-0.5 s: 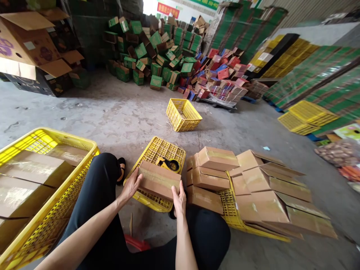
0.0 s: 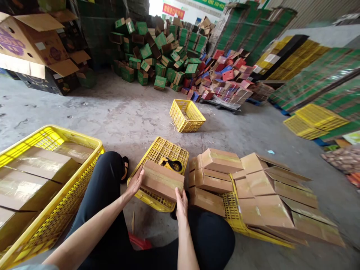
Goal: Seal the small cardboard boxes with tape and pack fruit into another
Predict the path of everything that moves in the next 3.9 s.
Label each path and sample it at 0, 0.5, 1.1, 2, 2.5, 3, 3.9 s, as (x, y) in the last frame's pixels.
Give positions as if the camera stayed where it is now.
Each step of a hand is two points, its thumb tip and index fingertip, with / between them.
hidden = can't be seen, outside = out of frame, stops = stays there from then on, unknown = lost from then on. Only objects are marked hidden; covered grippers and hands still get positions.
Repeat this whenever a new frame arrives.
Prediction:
taped small cardboard box: (163, 181) (164, 183) (164, 178) (153, 174) (155, 174) (156, 176) (156, 178)

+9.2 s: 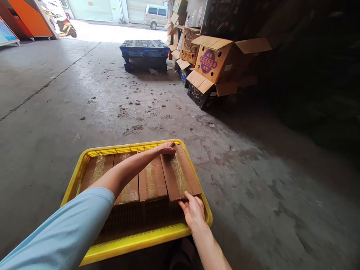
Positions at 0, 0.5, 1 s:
left hand: (173, 151)/(175, 147) (175, 163)/(172, 150) (183, 204)/(186, 200)
right hand: (184, 188)/(190, 195) (178, 186)/(182, 192) (198, 215)/(195, 211)

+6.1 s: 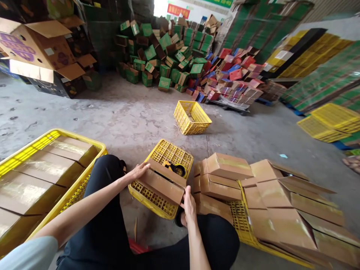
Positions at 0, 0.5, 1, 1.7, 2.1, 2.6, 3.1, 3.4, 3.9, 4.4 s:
left hand: (150, 164)/(150, 165) (146, 168)/(146, 171) (143, 185)/(138, 188) (157, 192)/(159, 187) (157, 194)/(158, 187) (157, 193)/(158, 187) (155, 181)/(151, 178) (147, 173)/(144, 165) (153, 188)/(145, 169) (152, 188)/(144, 174)

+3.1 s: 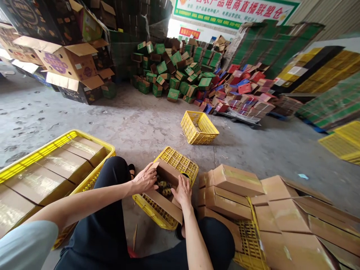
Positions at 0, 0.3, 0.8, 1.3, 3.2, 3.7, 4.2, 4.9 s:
small cardboard box with open flaps: (165, 191) (162, 190) (163, 190) (165, 191) (168, 202) (168, 202) (166, 199) (166, 199)
wrapped yellow and dark fruit: (166, 192) (166, 192) (166, 192) (166, 192) (171, 206) (173, 206) (170, 203) (167, 200)
left hand: (158, 186)/(155, 182) (151, 177)/(149, 169) (155, 194)/(149, 173) (155, 193)/(148, 179) (165, 191)/(167, 187) (164, 179)/(164, 187) (164, 176)/(167, 183) (168, 186)/(165, 195)
right hand: (175, 190)/(179, 176) (175, 189)/(179, 176) (185, 191)/(188, 175) unknown

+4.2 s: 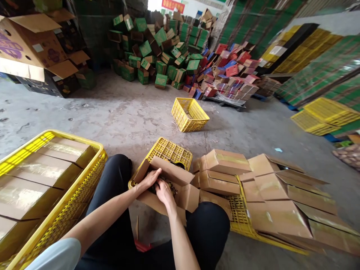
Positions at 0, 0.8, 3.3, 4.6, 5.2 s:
wrapped yellow and dark fruit: (169, 193) (166, 190) (169, 193) (170, 187) (176, 181)
left hand: (161, 169)/(164, 174) (165, 177)/(163, 186) (166, 177)/(163, 188) (170, 199)/(167, 203) (165, 218)/(171, 206)
right hand: (157, 185)/(153, 179) (168, 192)/(166, 192) (175, 191)/(173, 190) (170, 190)/(170, 184) (173, 189)/(170, 185)

